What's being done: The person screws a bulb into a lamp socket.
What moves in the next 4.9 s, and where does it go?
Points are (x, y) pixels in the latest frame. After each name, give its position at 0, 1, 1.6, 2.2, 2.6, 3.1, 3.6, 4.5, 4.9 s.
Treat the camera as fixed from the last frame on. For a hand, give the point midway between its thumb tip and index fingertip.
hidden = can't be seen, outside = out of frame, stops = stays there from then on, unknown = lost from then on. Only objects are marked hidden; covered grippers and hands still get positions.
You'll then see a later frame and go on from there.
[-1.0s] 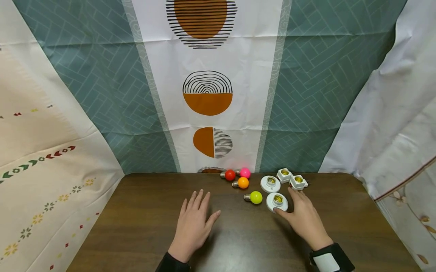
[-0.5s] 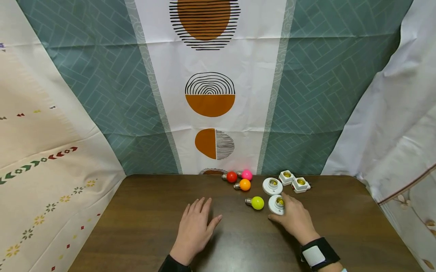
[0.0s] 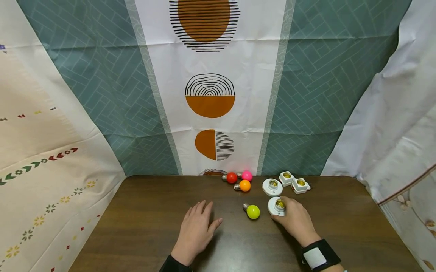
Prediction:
yellow-green light bulb: (253, 212) (253, 216) (246, 213) (230, 206) (224, 198) (228, 190) (234, 191) (242, 197) (240, 199)
round white lamp socket: (277, 206) (278, 207) (271, 207) (263, 208) (258, 205) (248, 202) (245, 203) stops
left hand: (215, 212) (258, 216) (249, 221) (232, 211) (228, 197) (231, 187) (236, 190) (243, 195) (242, 196)
right hand: (275, 208) (275, 209) (270, 209) (261, 209) (255, 207) (244, 203) (241, 205) stops

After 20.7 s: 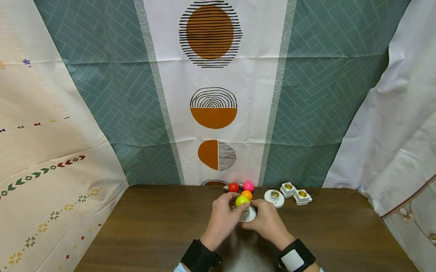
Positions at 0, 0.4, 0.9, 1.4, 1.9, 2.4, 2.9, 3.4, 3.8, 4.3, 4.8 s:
left hand: (244, 201) (244, 202) (244, 200) (245, 201) (246, 202) (244, 201) (245, 204) (245, 206) (245, 204) (242, 199) (234, 206)

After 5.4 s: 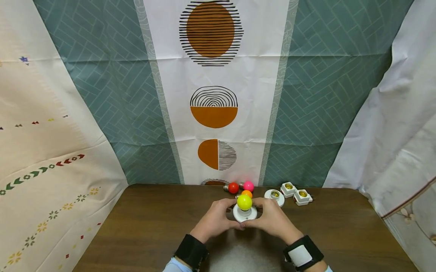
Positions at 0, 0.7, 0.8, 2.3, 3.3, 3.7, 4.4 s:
yellow-green light bulb: (245, 202) (242, 206) (242, 206) (179, 183) (173, 185) (172, 187) (172, 189)
round white lamp socket: (245, 212) (243, 216) (243, 216) (182, 190) (176, 193) stops
left hand: (242, 215) (243, 216) (243, 217) (181, 193) (175, 197) (174, 199) (171, 200)
right hand: (241, 215) (239, 218) (239, 218) (252, 208) stops

